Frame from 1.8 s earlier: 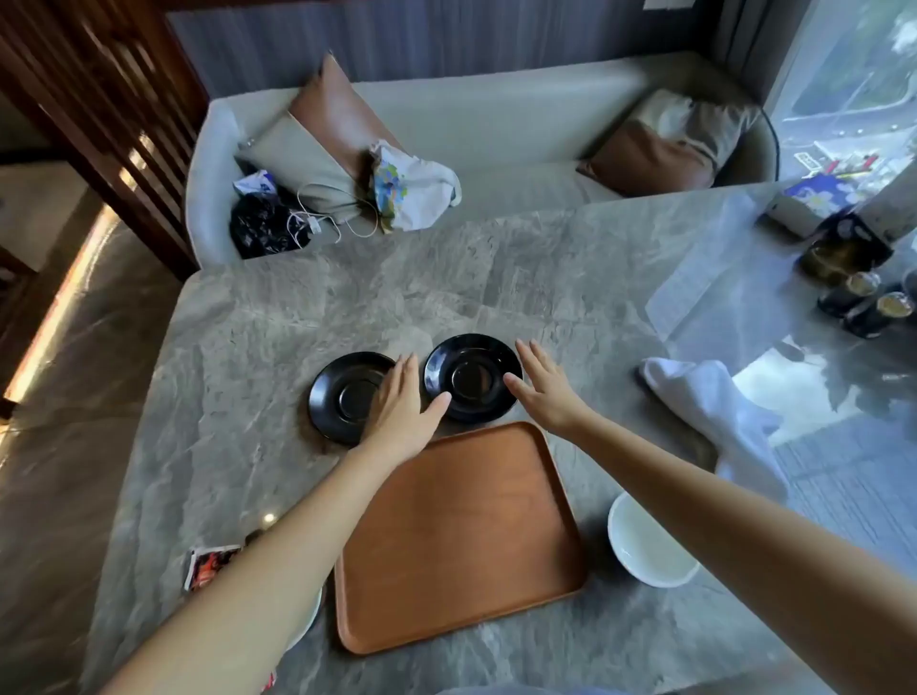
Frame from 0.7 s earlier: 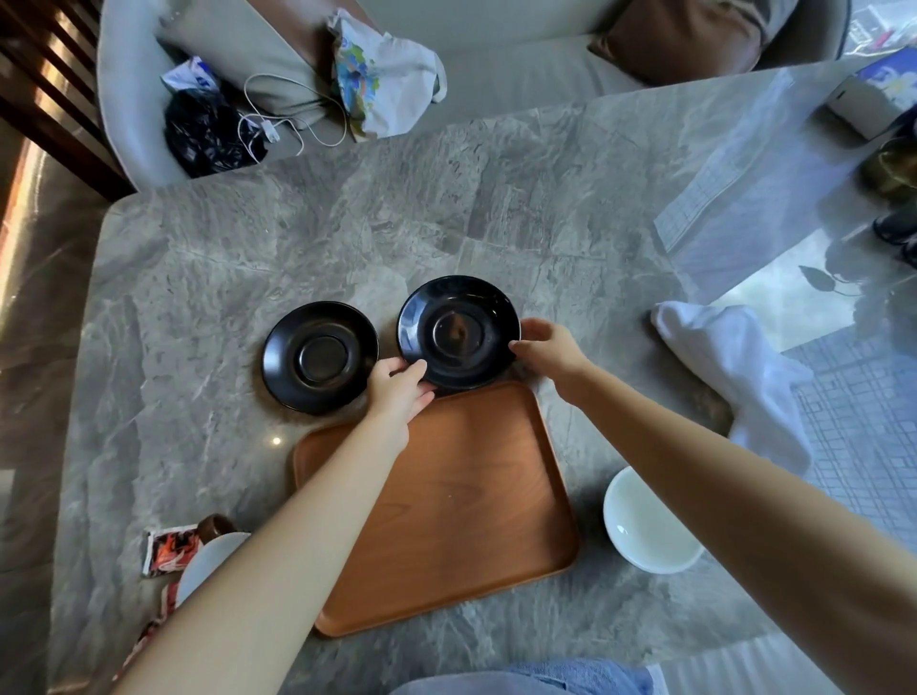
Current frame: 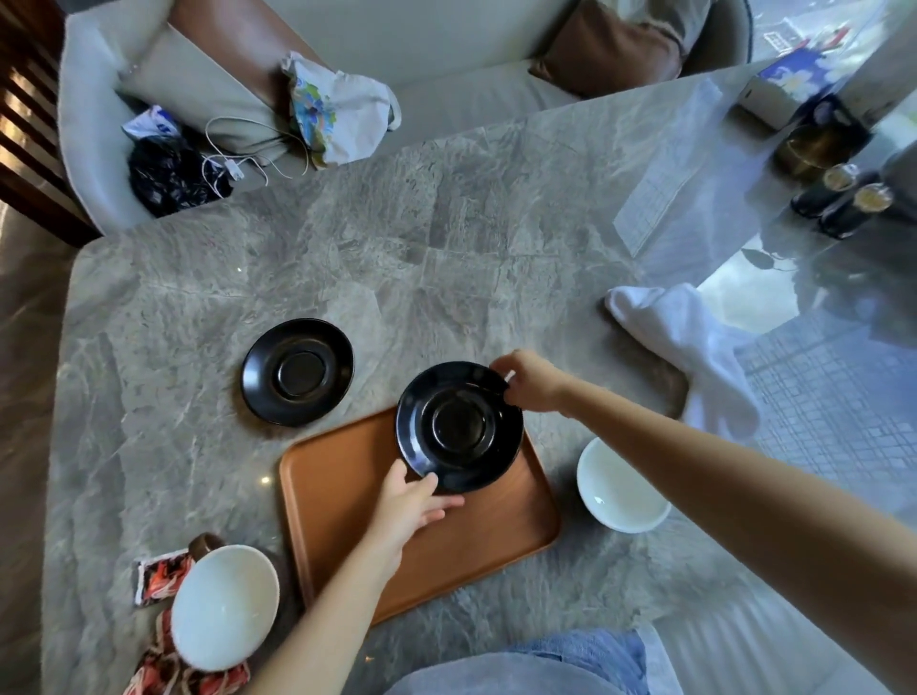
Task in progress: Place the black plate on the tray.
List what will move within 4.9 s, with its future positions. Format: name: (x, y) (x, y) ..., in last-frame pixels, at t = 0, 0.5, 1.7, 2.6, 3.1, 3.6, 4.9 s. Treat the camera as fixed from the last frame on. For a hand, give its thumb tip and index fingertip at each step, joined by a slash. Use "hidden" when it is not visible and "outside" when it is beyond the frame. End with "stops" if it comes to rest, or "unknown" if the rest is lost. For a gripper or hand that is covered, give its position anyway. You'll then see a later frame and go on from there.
matte black plate: (297, 371) (297, 371) (297, 371) (306, 387) (335, 471) (341, 498) (328, 489)
left hand: (433, 475)/(433, 457) (449, 484)/(448, 483) (254, 398)/(248, 395) (261, 393)/(257, 376) (286, 467)/(276, 467) (289, 472)/(285, 458) (281, 463)/(290, 448)
right hand: (511, 392)/(488, 384) (504, 400)/(489, 375) (364, 365)/(368, 352) (357, 358)/(348, 345) (366, 418)/(356, 407) (359, 436)/(352, 424) (357, 421)/(343, 416)

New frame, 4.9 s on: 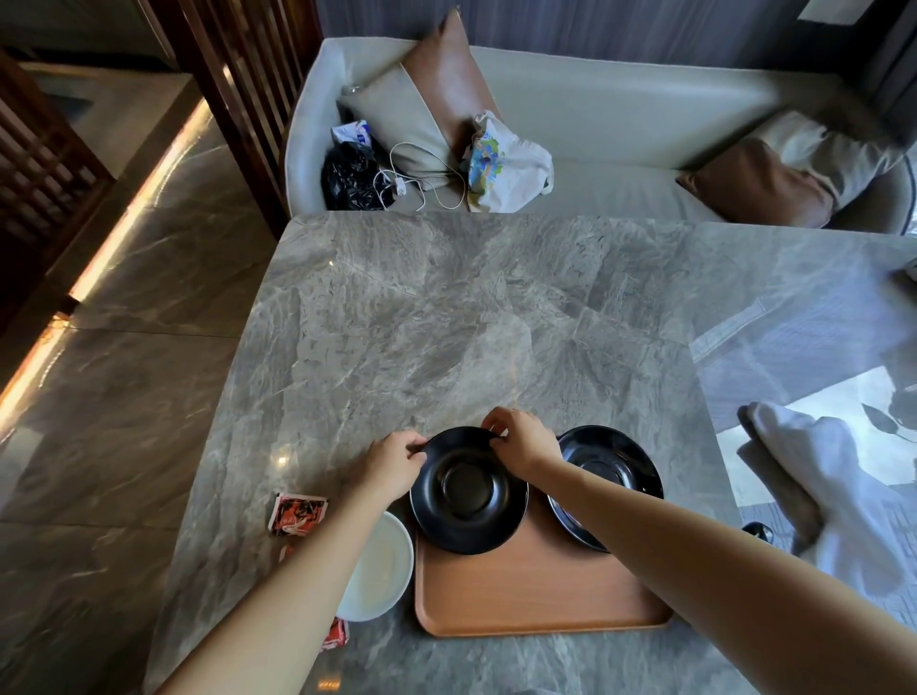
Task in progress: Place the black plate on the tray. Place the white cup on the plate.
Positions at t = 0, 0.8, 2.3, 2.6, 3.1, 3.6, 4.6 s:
white cup with brown outside: (368, 565) (368, 565) (424, 497) (461, 487) (472, 484) stops
left hand: (422, 452)/(428, 440) (361, 482)/(356, 465) (398, 506)/(388, 485) (434, 485)/(429, 467) (445, 479)/(446, 466) (444, 477)/(445, 465) (726, 541)/(694, 472)
right hand: (496, 438)/(482, 429) (409, 483)/(401, 478) (450, 479)/(438, 454) (485, 476)/(474, 459) (499, 473)/(489, 458) (494, 472)/(491, 454) (723, 537)/(726, 471)

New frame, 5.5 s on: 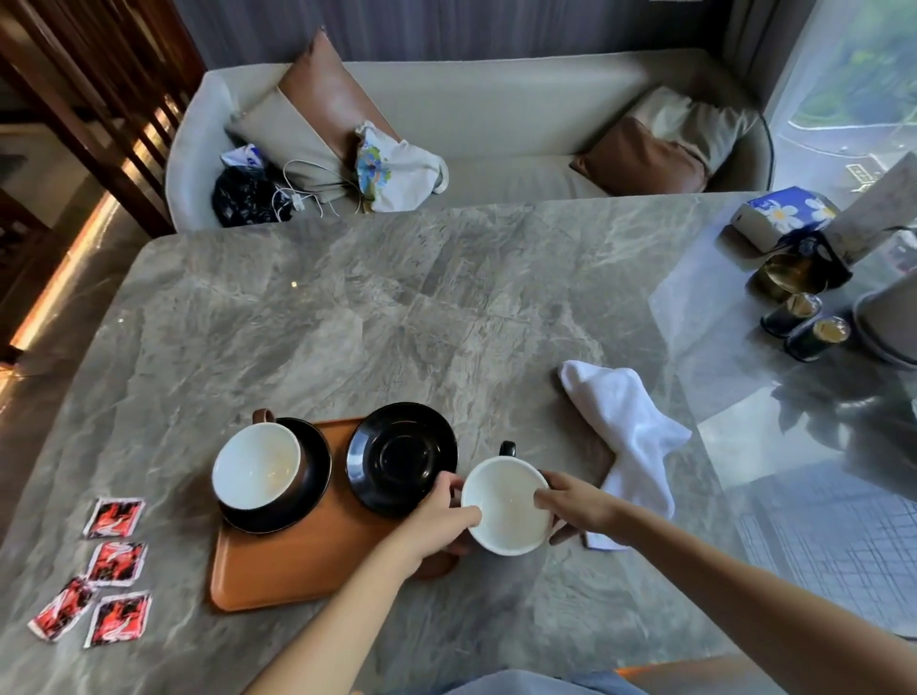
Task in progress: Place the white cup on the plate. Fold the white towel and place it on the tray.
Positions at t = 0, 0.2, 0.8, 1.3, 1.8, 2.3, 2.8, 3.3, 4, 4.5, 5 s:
white cup with black outside: (507, 504) (476, 474) (408, 451) (404, 446) stops
white towel: (630, 441) (630, 441) (630, 441) (630, 441) (630, 441) (630, 441) (630, 441) (630, 441) (632, 424) (637, 410) (647, 323)
left hand: (477, 515)/(473, 488) (447, 483)/(443, 455) (384, 453)/(386, 438) (385, 454)/(378, 438) (382, 454)/(379, 445) (373, 448)/(366, 433) (423, 451)/(406, 392) (579, 450)/(561, 388) (627, 497)/(627, 475) (569, 436)/(587, 439) (528, 296)/(538, 282)
right hand: (537, 500)/(511, 478) (506, 469)/(481, 445) (442, 446)/(430, 438) (429, 431)/(423, 432) (423, 429)/(424, 430) (430, 436)/(428, 436) (483, 468)/(487, 444) (594, 485)/(583, 441) (632, 485)/(624, 482) (668, 345)/(690, 337) (785, 221)/(785, 209)

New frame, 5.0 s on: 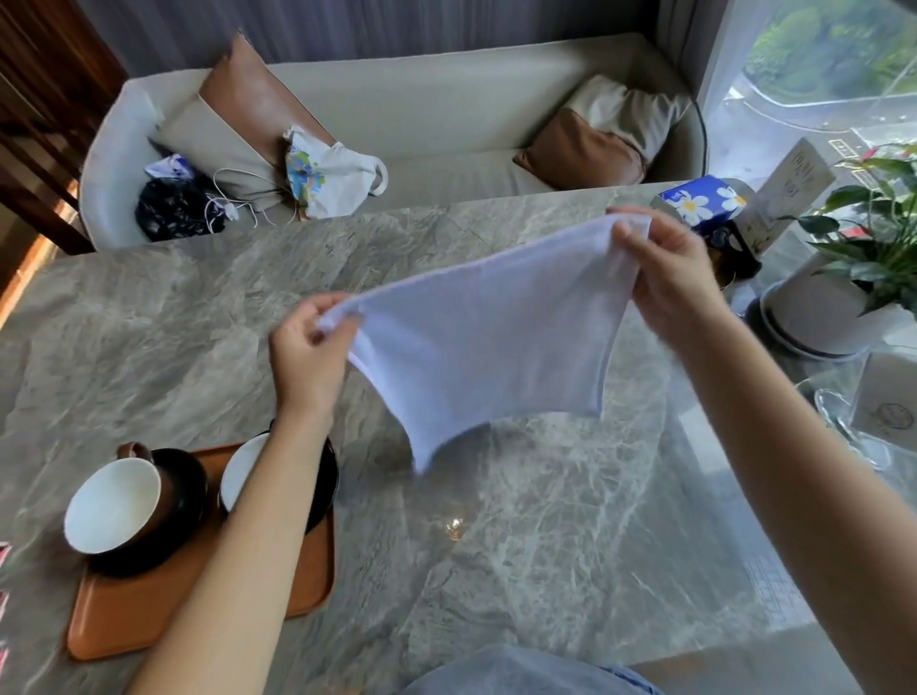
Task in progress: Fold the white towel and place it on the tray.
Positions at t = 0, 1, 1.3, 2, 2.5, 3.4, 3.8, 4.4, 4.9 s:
white towel: (494, 337) (499, 472) (496, 455) (486, 445) (486, 445) (482, 449) (477, 452) (446, 435) (444, 274)
left hand: (357, 316)/(357, 303) (383, 509)/(398, 502) (388, 436)/(400, 432) (440, 442)/(437, 405) (431, 461)/(421, 421) (525, 513)/(531, 475) (559, 515)/(560, 476) (460, 410)/(455, 428) (368, 268)/(382, 270)
right hand: (612, 225)/(607, 213) (608, 456)/(604, 471) (582, 397)/(577, 404) (488, 428)/(482, 396) (535, 436)/(525, 400) (552, 489)/(554, 449) (585, 485)/(567, 457) (517, 440)/(516, 438) (513, 249)/(504, 249)

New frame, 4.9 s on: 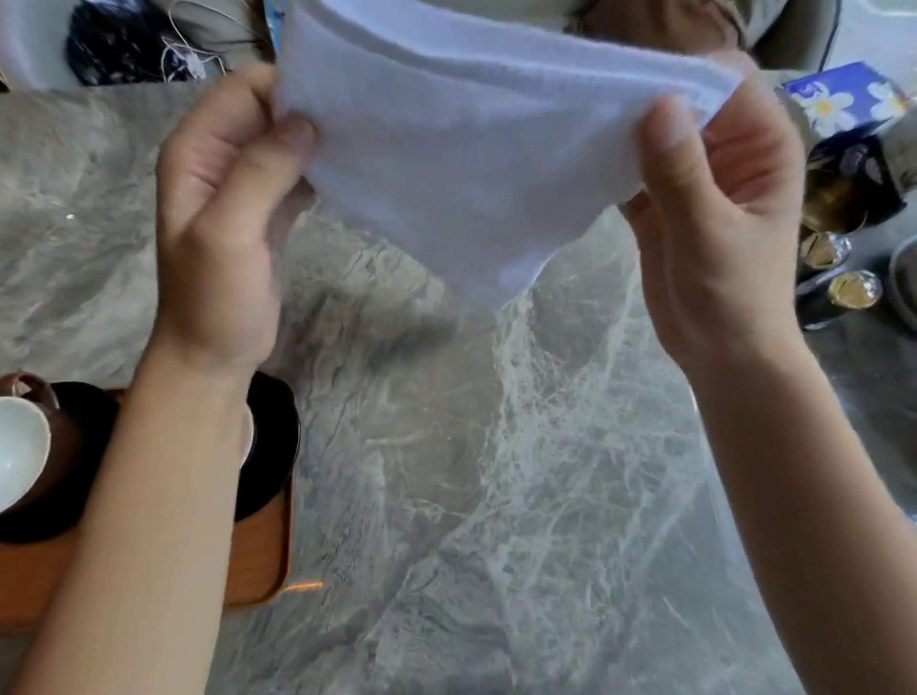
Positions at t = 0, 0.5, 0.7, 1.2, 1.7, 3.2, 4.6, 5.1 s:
white towel: (480, 143) (469, 442) (472, 450) (465, 418) (462, 421) (462, 421) (457, 443) (448, 442)
left hand: (318, 126)/(342, 127) (406, 496)/(424, 485) (420, 481)/(427, 479) (403, 367)/(403, 376) (439, 422)/(428, 362) (393, 475)/(417, 465) (391, 424)/(387, 422) (423, 423)/(394, 373)
right hand: (642, 103)/(615, 105) (522, 467)/(522, 490) (522, 455)/(509, 477) (509, 342)/(517, 368) (449, 411)/(471, 354) (541, 474)/(527, 460) (514, 396)/(507, 387) (486, 403)/(473, 370)

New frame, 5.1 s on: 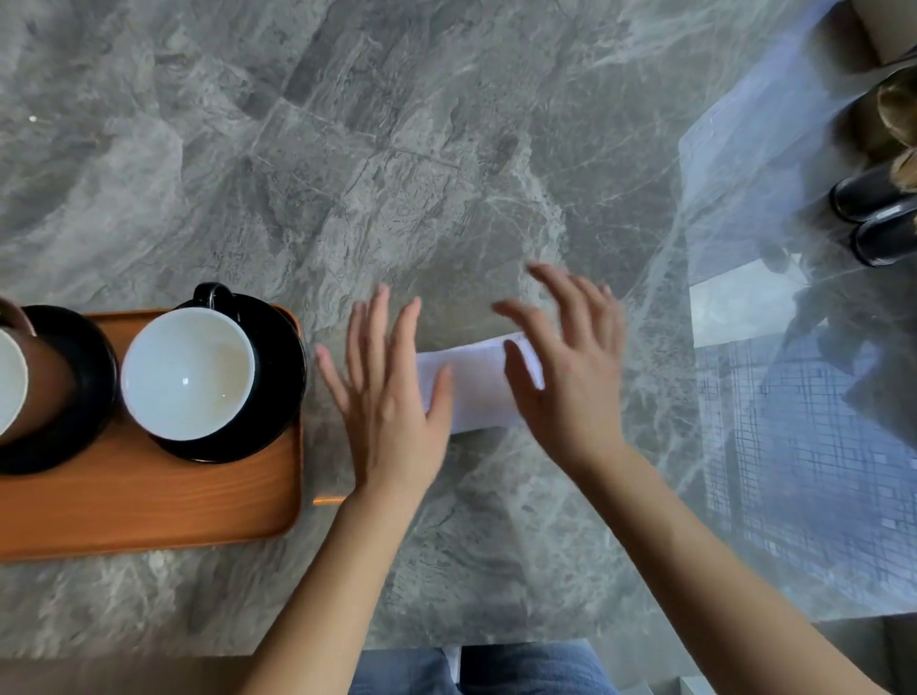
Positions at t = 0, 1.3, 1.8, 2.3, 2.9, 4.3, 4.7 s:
white towel: (477, 384) (477, 384) (477, 384) (492, 381) (408, 471) (241, 483) (241, 483)
left hand: (442, 359)/(410, 302) (446, 376)/(407, 332) (398, 400)/(407, 390) (470, 355)/(461, 356) (344, 447)/(334, 435) (172, 545)/(173, 466) (177, 540)/(180, 463)
right hand: (514, 339)/(501, 301) (498, 344)/(500, 301) (502, 379)/(483, 354) (510, 387)/(507, 352) (463, 436)/(461, 427) (189, 538)/(213, 465) (231, 545)/(226, 483)

